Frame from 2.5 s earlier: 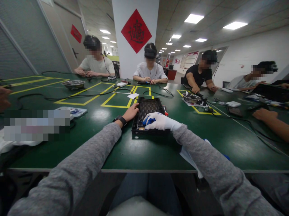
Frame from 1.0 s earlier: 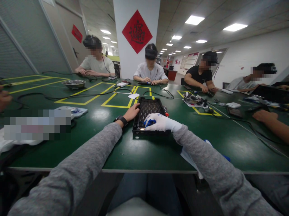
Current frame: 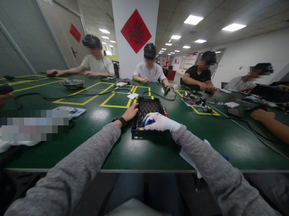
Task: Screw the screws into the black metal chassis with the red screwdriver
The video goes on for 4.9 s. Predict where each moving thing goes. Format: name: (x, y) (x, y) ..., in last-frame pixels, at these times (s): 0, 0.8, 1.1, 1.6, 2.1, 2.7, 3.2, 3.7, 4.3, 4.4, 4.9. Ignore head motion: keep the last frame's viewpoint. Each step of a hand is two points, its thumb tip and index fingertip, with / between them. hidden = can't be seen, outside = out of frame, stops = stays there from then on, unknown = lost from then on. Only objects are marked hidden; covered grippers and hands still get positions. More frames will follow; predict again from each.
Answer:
right hand: (146, 128)/(146, 128) (146, 128)/(145, 128) (146, 128)/(146, 127) (146, 129)/(146, 127) (146, 129)/(146, 128) (146, 129)/(146, 127) (146, 129)/(146, 128) (146, 129)/(145, 128) (146, 129)/(146, 128) (146, 129)/(146, 127) (153, 103)/(147, 102)

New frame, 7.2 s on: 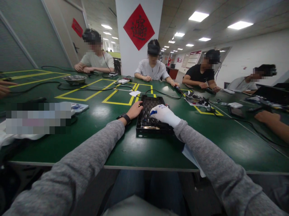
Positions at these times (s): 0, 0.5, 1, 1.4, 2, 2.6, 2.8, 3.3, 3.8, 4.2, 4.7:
right hand: (151, 115)/(151, 116) (154, 113)/(155, 114) (155, 113)/(155, 114) (154, 115)/(155, 113) (147, 121)/(145, 121) (146, 123)/(145, 124) (146, 123)/(145, 125) (146, 123)/(144, 125) (147, 124)/(145, 124) stops

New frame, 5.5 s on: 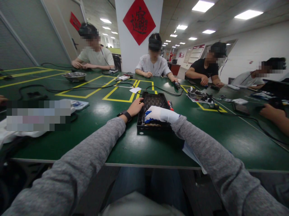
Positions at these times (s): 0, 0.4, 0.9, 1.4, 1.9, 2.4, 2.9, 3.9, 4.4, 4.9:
red and black screwdriver: (170, 106) (171, 107) (171, 108) (167, 102) (158, 93) (159, 94) (158, 94) (155, 94) stops
left hand: (143, 104)/(145, 99) (143, 104)/(144, 99) (142, 103)/(144, 98) (142, 103)/(144, 98) (151, 106)/(148, 113) (151, 114)/(149, 118) (152, 116)/(148, 119) (152, 117)/(148, 118) (151, 117)/(151, 118) (151, 118)/(151, 119)
right hand: (149, 120)/(145, 122) (155, 99)/(156, 102) (168, 108)/(174, 110) unknown

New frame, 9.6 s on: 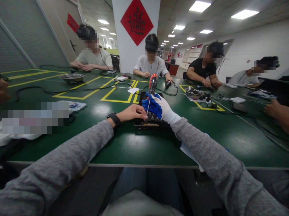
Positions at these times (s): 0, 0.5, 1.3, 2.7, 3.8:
red and black screwdriver: (151, 95) (153, 96) (152, 96) (151, 95) (162, 94)
left hand: (147, 118)/(146, 117) (147, 119)/(147, 120) (147, 118)/(148, 119) (147, 117)/(148, 117) (144, 107)/(142, 109)
right hand: (150, 95)/(149, 95) (153, 93)/(147, 96) (151, 95)/(147, 95) (153, 94)/(149, 95) (160, 93)/(160, 95)

